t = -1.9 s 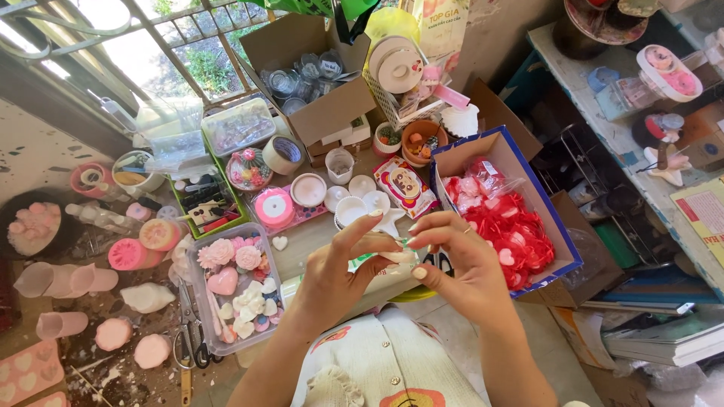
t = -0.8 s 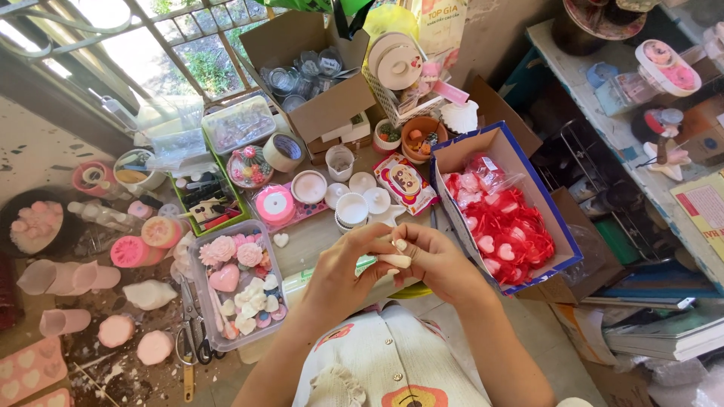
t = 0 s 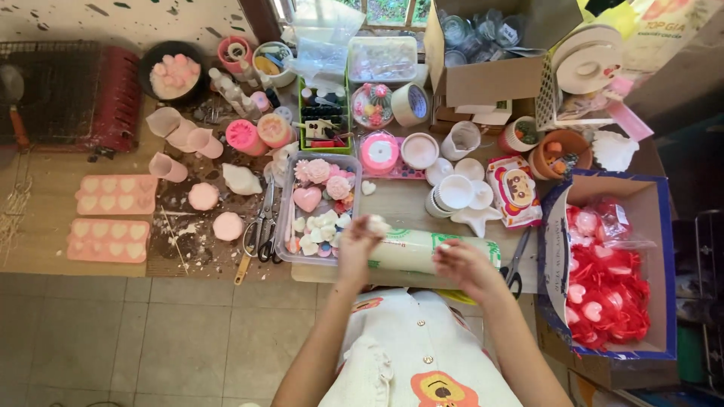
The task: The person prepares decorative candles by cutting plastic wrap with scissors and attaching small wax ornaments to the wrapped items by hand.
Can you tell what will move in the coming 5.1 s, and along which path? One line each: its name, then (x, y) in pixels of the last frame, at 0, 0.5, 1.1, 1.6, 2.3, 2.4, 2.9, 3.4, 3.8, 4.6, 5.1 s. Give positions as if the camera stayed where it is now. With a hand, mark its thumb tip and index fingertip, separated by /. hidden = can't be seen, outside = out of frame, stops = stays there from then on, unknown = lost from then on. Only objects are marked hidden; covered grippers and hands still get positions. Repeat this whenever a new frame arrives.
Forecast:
small white wax heart: (378, 226) (308, 231) (306, 243) stops
small white wax heart: (343, 220) (343, 220) (343, 220) (343, 220) (343, 220) (343, 220) (343, 220) (343, 220) (355, 213) (393, 188) (438, 197)
roll of plastic wrap with green print: (430, 253) (424, 253) (417, 254) (416, 255) (416, 259) (419, 258) (417, 248) (418, 248) (423, 252) (433, 266) (433, 266)
left hand: (375, 232)/(370, 216) (316, 230)/(312, 225) (425, 284)/(438, 234) (411, 277)/(435, 234) (454, 253)/(453, 249) (454, 255)/(454, 248) (459, 250)/(451, 237) (460, 254)/(448, 236) (463, 251)/(453, 238) (361, 187)/(373, 174) (450, 211)/(437, 174)
right hand: (447, 248)/(444, 244) (505, 268)/(507, 267) (468, 261)/(469, 247) (470, 253)/(469, 250) (463, 246)/(463, 245) (448, 233)/(448, 229) (372, 197)/(379, 185) (335, 212)/(338, 199) (335, 218)/(335, 212) (389, 189)/(390, 173) (449, 221)/(479, 187)

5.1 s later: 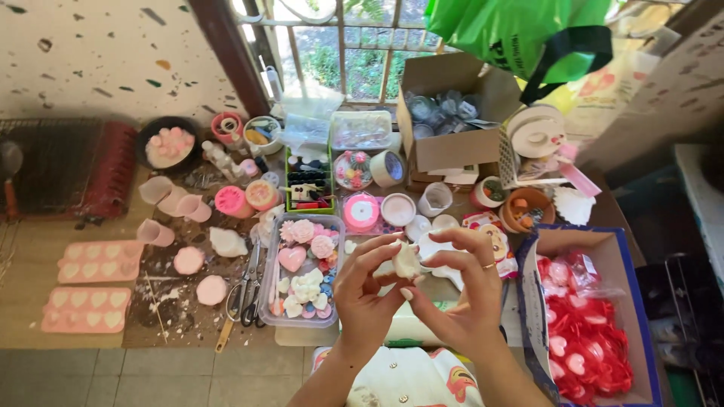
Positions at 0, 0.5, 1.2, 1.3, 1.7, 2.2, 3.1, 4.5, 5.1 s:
small white wax heart: (406, 261) (414, 284) (411, 279) (409, 277) (425, 284) (452, 297) (516, 355) (393, 280) (393, 303)
roll of plastic wrap with green print: (416, 324) (416, 324) (416, 324) (416, 324) (416, 324) (416, 324) (416, 324) (416, 324) (400, 336)
crumpled scrap of clear plastic wrap: hidden hidden (425, 265) (426, 266) (454, 262) (508, 294) outside hidden hidden
left hand: (414, 277)/(398, 245) (426, 303)/(411, 276) (416, 301)/(412, 261) (417, 295)/(412, 260) (425, 293)/(427, 271) (466, 287)/(471, 273) (564, 347)/(570, 344) (418, 278)/(419, 266) (395, 297)/(405, 296)
right hand: (411, 288)/(432, 258) (428, 288)/(434, 279) (425, 285)/(429, 268) (427, 281)/(433, 273) (468, 252)/(469, 251) (517, 293)/(521, 293) outside (578, 336)/(578, 327) (451, 346)/(452, 340)

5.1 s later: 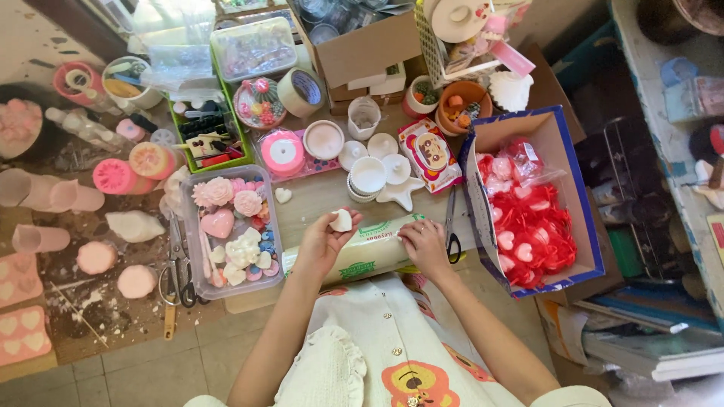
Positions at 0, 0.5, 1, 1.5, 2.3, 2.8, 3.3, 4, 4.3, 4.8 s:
small white wax heart: (340, 220) (354, 219) (369, 210) (377, 204) (385, 203) (387, 208) (389, 213) (394, 214) stops
roll of plastic wrap with green print: (358, 249) (343, 252) (345, 250) (340, 248) (340, 243) stops
black-handled scissors: (449, 232) (449, 232) (449, 232) (449, 232) (449, 232) (449, 232) (449, 232) (449, 232) (449, 232) (438, 215)
left hand: (334, 214)/(346, 210) (350, 214)/(361, 212) (358, 198)/(372, 199) (379, 196)/(383, 195) (375, 184)/(390, 197) (380, 183)/(395, 206) (396, 227)/(399, 212) (397, 223)/(390, 197) (397, 219)/(396, 207) (394, 214)/(394, 211)
right hand: (403, 241)/(402, 235) (394, 235)/(394, 230) (395, 224)/(398, 215) (396, 231)/(394, 227) (397, 234)/(393, 228) (396, 209)/(392, 203) (395, 204)/(393, 201) (400, 202)/(398, 202) (403, 203)/(399, 203) (436, 239)/(443, 231)

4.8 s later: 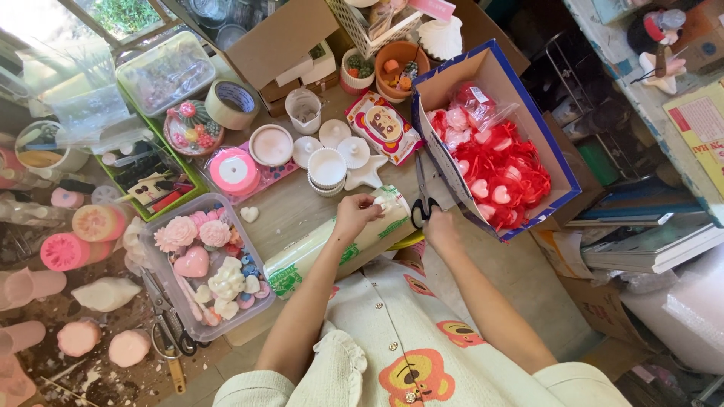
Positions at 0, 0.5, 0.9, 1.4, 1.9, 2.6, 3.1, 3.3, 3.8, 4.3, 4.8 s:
small white wax heart: (381, 203) (382, 201) (384, 201) (382, 196) (379, 161) (371, 177) (355, 182) (359, 191) (371, 203) (371, 261) (358, 221)
black-handled scissors: (423, 197) (450, 242) (446, 239) (421, 251) (437, 232) hidden hidden hidden hidden hidden hidden
cut piece of clear plastic wrap: hidden hidden hidden hidden (378, 165) (381, 186) (369, 191) (371, 196) (374, 213) (375, 258) (365, 219)
left hand: (380, 208)/(380, 204) (377, 205)/(376, 195) (379, 206)/(379, 195) (377, 202)/(377, 192) (370, 167)/(371, 164) (365, 191)/(361, 173) (347, 193)/(342, 174) (350, 201)/(349, 181) (358, 208)/(364, 182) (364, 253)/(388, 235) (352, 230)/(352, 209)
right hand: (427, 222)/(432, 213) (448, 260)/(455, 250) (454, 253)/(462, 232) (423, 259)/(430, 240) (427, 240)/(436, 243) (395, 196)/(385, 201) (398, 192)/(377, 178) (397, 178)/(391, 173) (388, 196)/(384, 190) (377, 251)/(394, 224) (381, 230)/(387, 210)

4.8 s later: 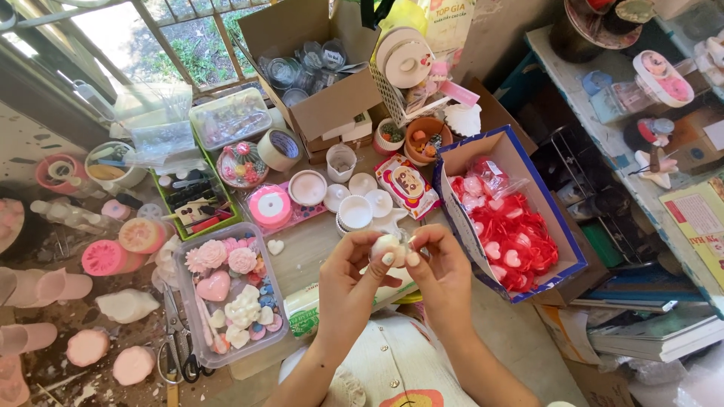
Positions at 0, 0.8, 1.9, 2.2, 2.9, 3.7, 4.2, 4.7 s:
small white wax heart: (390, 250) (401, 271) (408, 254) (405, 260) (392, 253) (381, 243) (381, 239) (383, 237)
cut piece of clear plastic wrap: (396, 249) (394, 270) (410, 255) (414, 259) (411, 256) (400, 241) (397, 238) (388, 237)
left hand: (387, 255)/(386, 240) (396, 272)/(395, 258) (416, 277)/(387, 221) (408, 273)/(383, 225) (394, 264)/(386, 247) (383, 257)/(374, 241) (385, 253)/(373, 237) (383, 247)/(374, 235)
right hand: (408, 258)/(413, 245) (409, 246)/(409, 249) (422, 265)/(419, 254) (422, 272)/(435, 249) (419, 267)/(437, 251) (434, 237)/(436, 228) (418, 240)/(421, 232) (398, 242)/(405, 227)

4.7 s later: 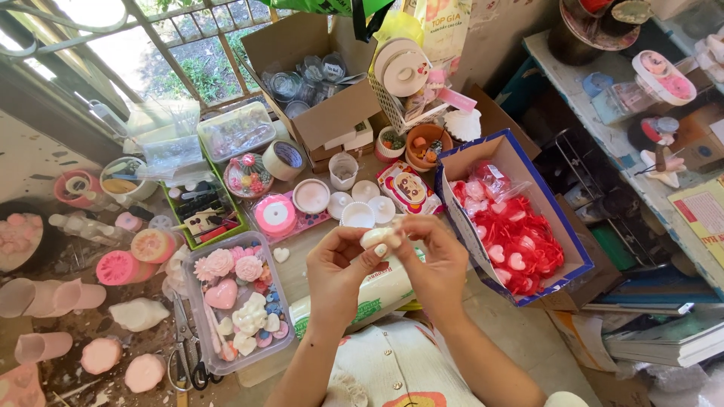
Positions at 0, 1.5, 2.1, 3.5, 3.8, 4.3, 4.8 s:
small white wax heart: (379, 239) (401, 261) (362, 228) hidden hidden hidden hidden
cut piece of clear plastic wrap: (384, 239) (401, 261) (362, 228) hidden hidden hidden hidden
left hand: (379, 248)/(371, 236) (400, 264)/(403, 248) (354, 225)/(357, 211) (297, 313)/(293, 325) (312, 336)/(301, 329) (310, 335)/(300, 329) (305, 313)/(290, 304)
right hand: (393, 243)/(400, 228) (400, 244)/(394, 242) (393, 253)/(387, 250) (422, 284)/(426, 270) (403, 275)/(403, 259) (325, 299)/(324, 295) (324, 281)/(324, 281)

